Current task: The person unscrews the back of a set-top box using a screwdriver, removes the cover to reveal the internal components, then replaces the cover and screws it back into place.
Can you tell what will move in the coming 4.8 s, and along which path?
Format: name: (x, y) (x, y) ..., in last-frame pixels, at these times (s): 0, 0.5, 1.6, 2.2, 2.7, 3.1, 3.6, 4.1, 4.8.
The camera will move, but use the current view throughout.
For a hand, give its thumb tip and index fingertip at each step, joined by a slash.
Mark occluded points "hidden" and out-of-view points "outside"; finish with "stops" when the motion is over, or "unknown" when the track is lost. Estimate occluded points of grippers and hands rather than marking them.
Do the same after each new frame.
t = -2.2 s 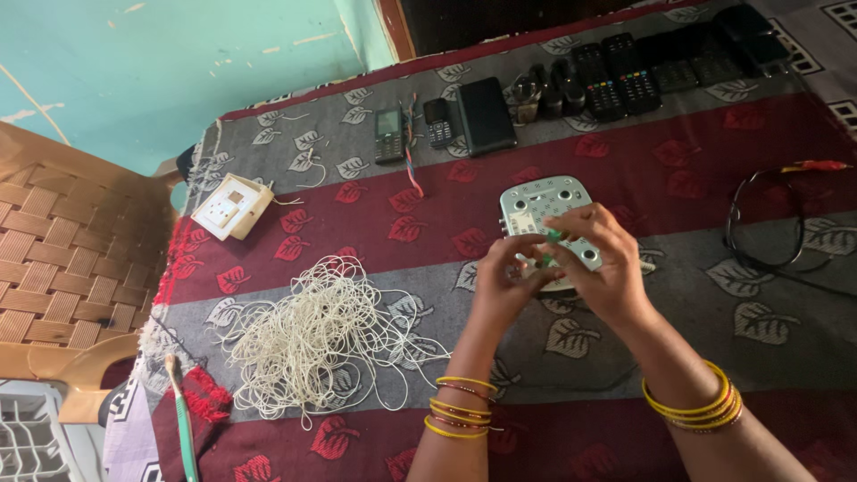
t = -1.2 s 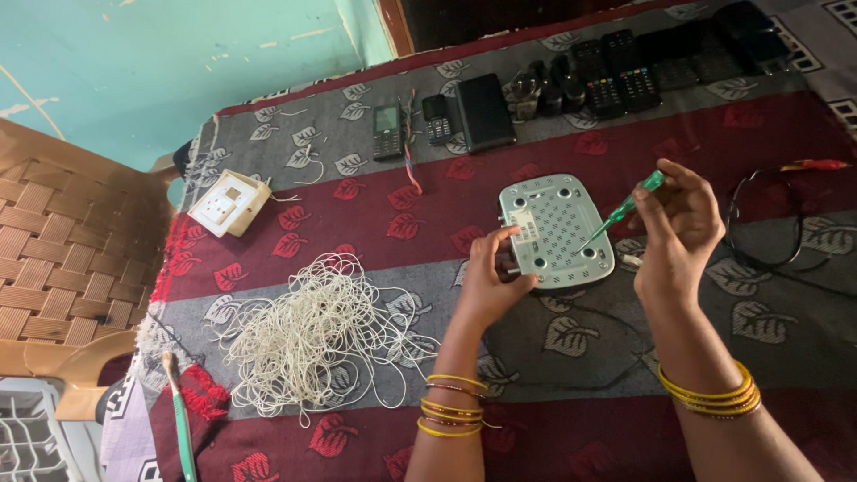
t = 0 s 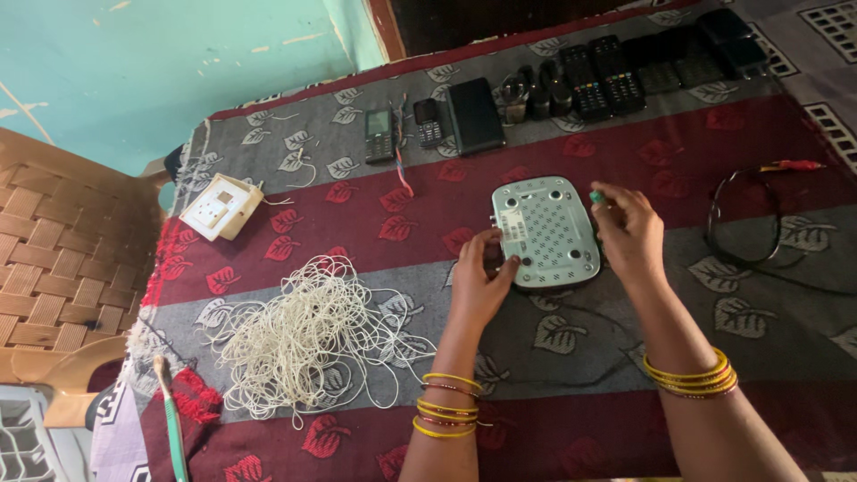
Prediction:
white and grey set-top box: (545, 233) (547, 232) (513, 229) (465, 231) (429, 232) stops
green screwdriver: (597, 202) (591, 211) (573, 234) (626, 189) (598, 176) (533, 233) (528, 245) stops
left hand: (516, 258)/(499, 233) (495, 246)/(483, 232) (516, 252)/(492, 216) (437, 234)/(428, 223) (408, 233)/(396, 224) stops
right hand: (597, 205)/(597, 185) (598, 212)/(594, 199) (580, 202)/(583, 188) (613, 187)/(621, 178) (609, 202)/(614, 188) (551, 242)/(547, 229) (539, 254)/(535, 241) stops

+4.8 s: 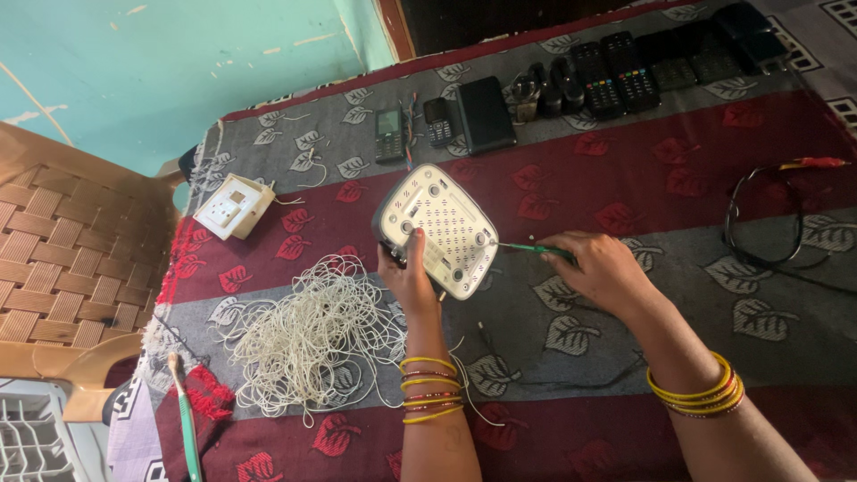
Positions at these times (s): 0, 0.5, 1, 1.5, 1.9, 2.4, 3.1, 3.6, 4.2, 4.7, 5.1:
white and grey set-top box: (438, 232) (441, 232) (445, 232) (449, 231) (447, 232) (456, 234) (453, 234) (453, 234) (476, 240) stops
left hand: (417, 233)/(404, 219) (424, 232)/(409, 216) (434, 233)/(420, 215) (438, 234)/(426, 216) (438, 234)/(425, 216) (449, 237)/(439, 223) (445, 237)/(434, 220) (444, 238)/(433, 221) (469, 254)/(456, 236) (456, 257)/(444, 247) (459, 260)/(451, 251)
right hand: (545, 259)/(544, 244) (544, 261)/(542, 247) (538, 261)/(539, 250) (537, 265)/(532, 250) (533, 263)/(533, 250) (539, 267)/(545, 266) (543, 266)/(541, 254) (542, 261)/(533, 246) (540, 254)/(556, 253) stops

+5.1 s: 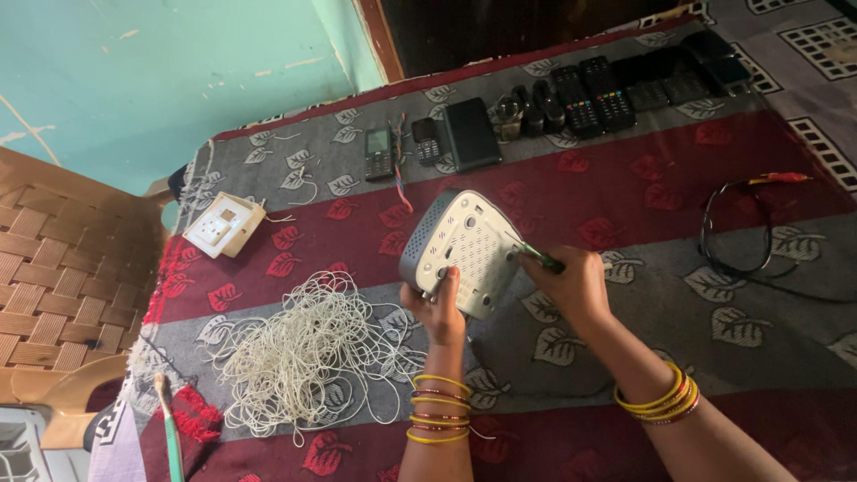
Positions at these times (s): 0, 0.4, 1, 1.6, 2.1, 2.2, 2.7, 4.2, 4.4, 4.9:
green screwdriver: (534, 252) (535, 269) (527, 277) (552, 239) (537, 251) (537, 258) (523, 267) (540, 261) stops
left hand: (450, 271)/(442, 262) (448, 274)/(435, 263) (443, 273)/(427, 262) (436, 274)/(428, 265) (436, 272)/(417, 264) (446, 276)/(437, 268) (447, 268)/(431, 258) (452, 267)/(443, 256) (454, 269)/(444, 257) (449, 268)/(435, 256)
right hand: (526, 261)/(541, 267) (530, 271)/(528, 252) (522, 275)/(531, 258) (544, 249)/(551, 232) (526, 263)/(531, 253) (527, 263)/(537, 252) (528, 275)/(534, 257) stops

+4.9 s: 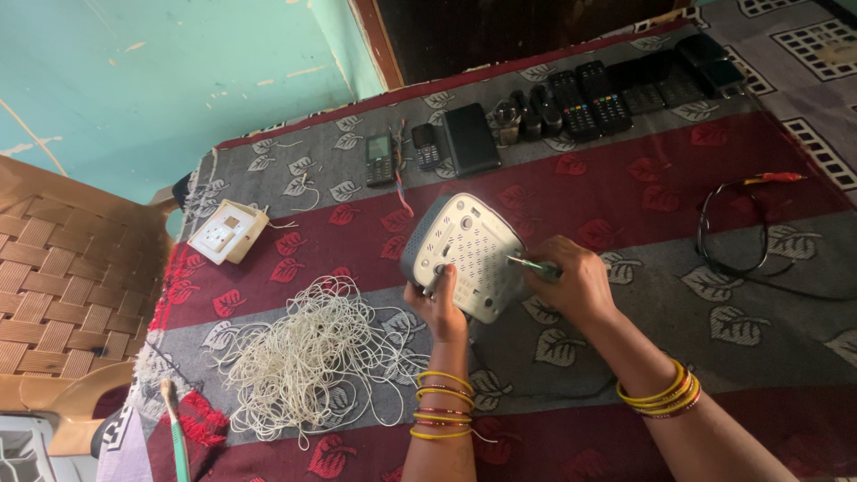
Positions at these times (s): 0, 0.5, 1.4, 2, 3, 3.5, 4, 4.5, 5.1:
white and grey set-top box: (463, 257) (467, 260) (463, 256) (463, 257) (468, 259) (467, 258) (486, 264) (526, 208) (465, 228)
green screwdriver: (537, 265) (534, 265) (536, 266) (536, 266) (533, 268) (535, 267) (557, 240) (590, 224) (567, 222)
left hand: (447, 272)/(433, 260) (458, 274)/(449, 264) (448, 271)/(438, 259) (453, 270)/(445, 260) (459, 273)/(449, 266) (457, 274)/(445, 263) (445, 264)/(438, 256) (464, 263)/(467, 224) (436, 250)/(418, 234)
right hand: (528, 271)/(529, 254) (525, 274)/(533, 258) (528, 269)/(528, 254) (527, 270)/(529, 256) (534, 275)/(531, 256) (531, 273)/(532, 257) (537, 250)/(532, 250) (565, 235)/(553, 237) (566, 232)/(565, 227)

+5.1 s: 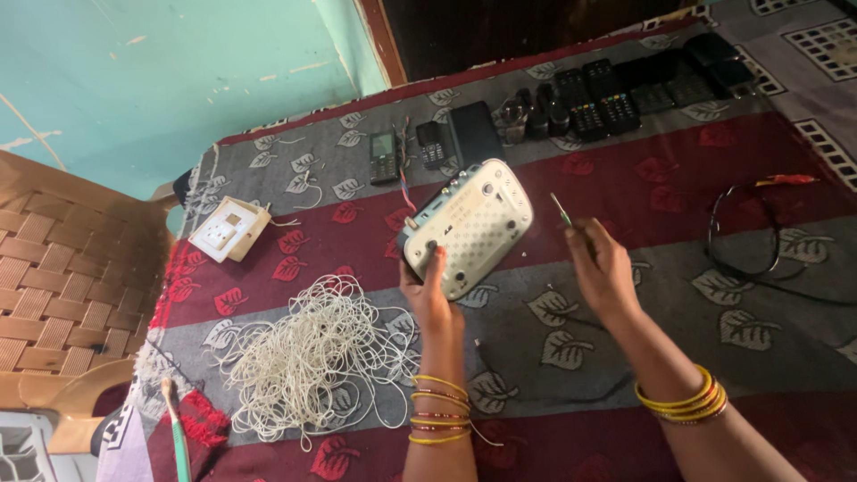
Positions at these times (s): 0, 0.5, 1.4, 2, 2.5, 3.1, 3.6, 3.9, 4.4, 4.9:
white and grey set-top box: (467, 229) (464, 242) (468, 241) (477, 247) stops
green screwdriver: (570, 224) (558, 253) (554, 259) (560, 256) (544, 250) (553, 249) (548, 249) (560, 247) (553, 248) (538, 247)
left hand: (438, 251)/(419, 235) (439, 248)/(424, 238) (448, 248)/(432, 238) (461, 261)/(454, 249) (456, 261)/(453, 248) (461, 260)/(455, 250) stops
right hand: (570, 233)/(568, 228) (557, 259)/(556, 246) (551, 268)/(553, 258) (559, 260)/(556, 251) (554, 261)/(554, 258) (553, 250)/(562, 251) (573, 271)/(572, 260) (563, 251)/(565, 256) (560, 250)/(565, 254) (562, 269)/(556, 259)

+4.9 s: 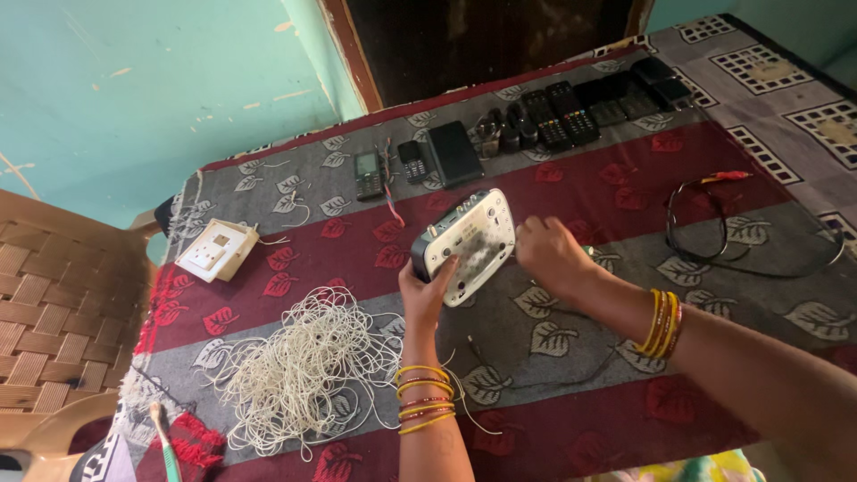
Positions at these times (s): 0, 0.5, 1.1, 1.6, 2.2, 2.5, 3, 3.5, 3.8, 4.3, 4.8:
green screwdriver: (517, 245) (530, 244) (544, 226) (592, 205) (575, 216) (556, 227) stops
left hand: (453, 259)/(448, 253) (453, 258)/(444, 249) (447, 256)/(437, 248) (442, 258)/(432, 251) stops
right hand: (540, 262)/(534, 255) (541, 247)/(537, 245) (541, 237)/(545, 237) (579, 195)/(577, 170) (580, 215)/(580, 204) (559, 223)/(562, 215) (554, 223)/(556, 214) (548, 227)/(551, 219) (551, 233)/(552, 224) (548, 233)/(549, 229) (554, 224)/(550, 222)

